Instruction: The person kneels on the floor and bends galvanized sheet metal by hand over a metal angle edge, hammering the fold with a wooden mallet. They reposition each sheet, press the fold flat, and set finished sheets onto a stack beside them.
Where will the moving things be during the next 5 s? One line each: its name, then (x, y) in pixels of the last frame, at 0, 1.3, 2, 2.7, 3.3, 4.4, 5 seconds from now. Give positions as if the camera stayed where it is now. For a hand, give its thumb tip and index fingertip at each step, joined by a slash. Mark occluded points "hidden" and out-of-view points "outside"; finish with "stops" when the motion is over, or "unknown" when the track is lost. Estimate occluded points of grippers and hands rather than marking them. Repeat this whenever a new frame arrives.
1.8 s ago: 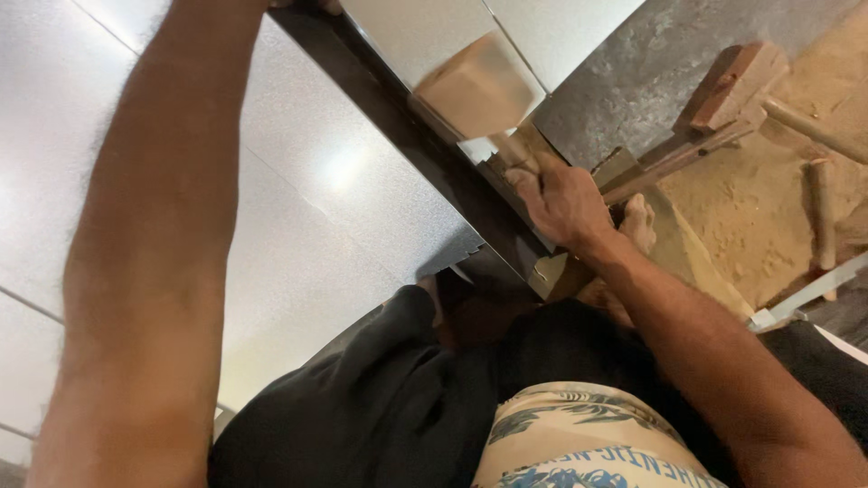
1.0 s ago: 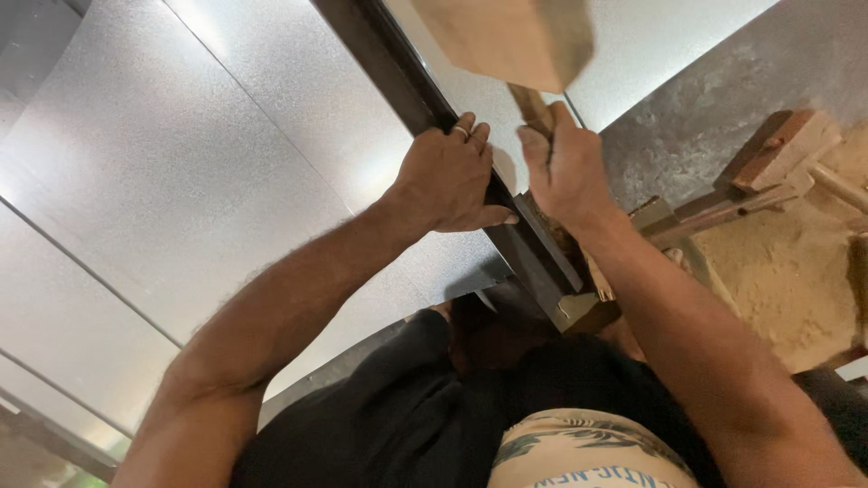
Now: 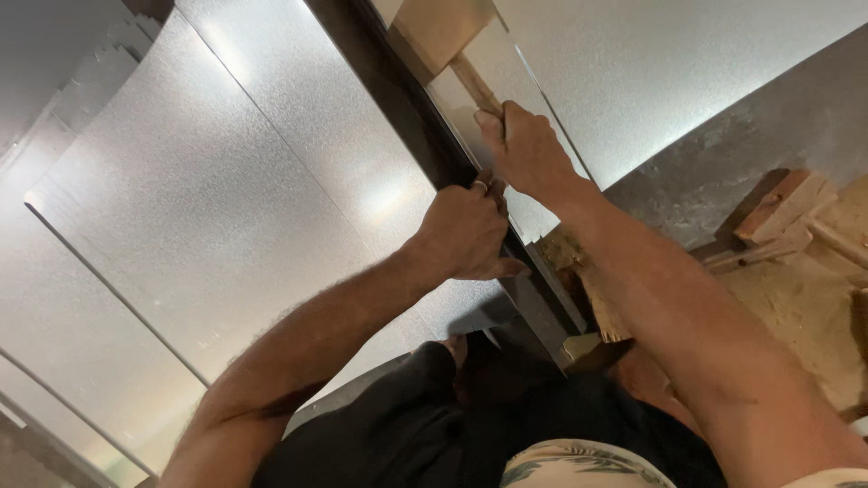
wooden mallet with pale block head: (450, 47) outside outside (545, 32) (708, 73) (742, 119) (742, 119)
galvanized metal sheet: (644, 68) (632, 4) (648, 20) outside outside stops
galvanized metal sheet: (203, 217) (203, 217) (203, 217) (203, 217) (203, 217) (233, 297) outside
left hand: (521, 278)/(482, 205) (466, 165)/(457, 123) (478, 173)/(454, 132) (463, 170)/(452, 167) (506, 126)/(490, 82) (270, 370)/(279, 368) (564, 377)/(493, 296)
right hand: (488, 106)/(502, 127) outside (446, 2)/(458, 38) (536, 126)/(546, 157) (611, 123)/(619, 126) (512, 298)/(505, 277) (493, 205)/(488, 180)

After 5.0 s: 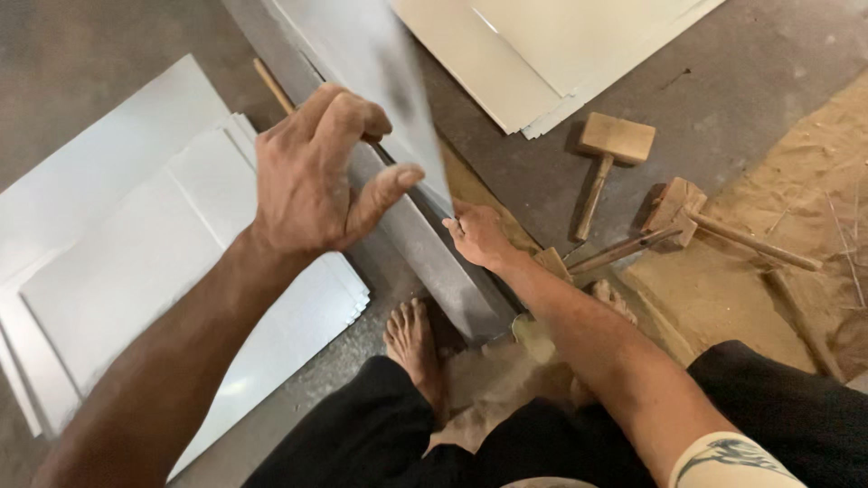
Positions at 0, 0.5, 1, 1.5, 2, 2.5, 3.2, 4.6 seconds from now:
wooden mallet with pale block head: (610, 153) (604, 148) (601, 142) (566, 93) (343, 4) (324, 28) (361, 18) (386, 87)
galvanized metal sheet: (369, 61) (482, 77) (463, 63) (457, 47) (454, 32) (437, 28) (447, 37) (472, 68)
left hand: (408, 174)/(373, 137) (393, 172)/(407, 137) (407, 169)/(403, 144) (396, 153)/(397, 127) (403, 155)/(407, 130) (400, 159)/(402, 136) (403, 160)/(405, 135) (441, 181)/(436, 178)
right hand: (444, 221)/(440, 204) (586, 196)/(617, 191) (593, 210)/(616, 211) (562, 157)/(563, 172) (393, 53)/(406, 65) (368, 58)/(387, 75) (381, 43)/(392, 64) (426, 131)/(447, 136)

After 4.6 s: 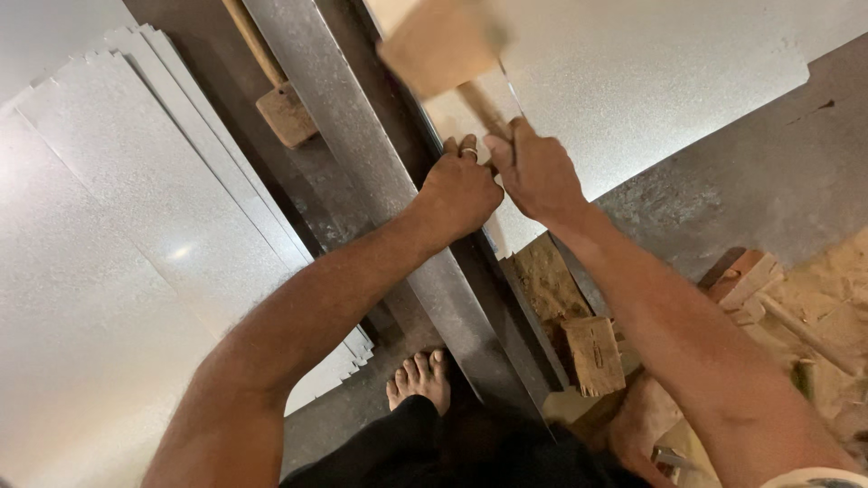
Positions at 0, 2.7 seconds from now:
wooden mallet with pale block head: (454, 65) (468, 130)
galvanized metal sheet: (610, 75) (600, 132)
left hand: (487, 198)/(476, 186) (388, 55)/(386, 54)
right hand: (489, 134)/(512, 137) (502, 213)/(518, 227)

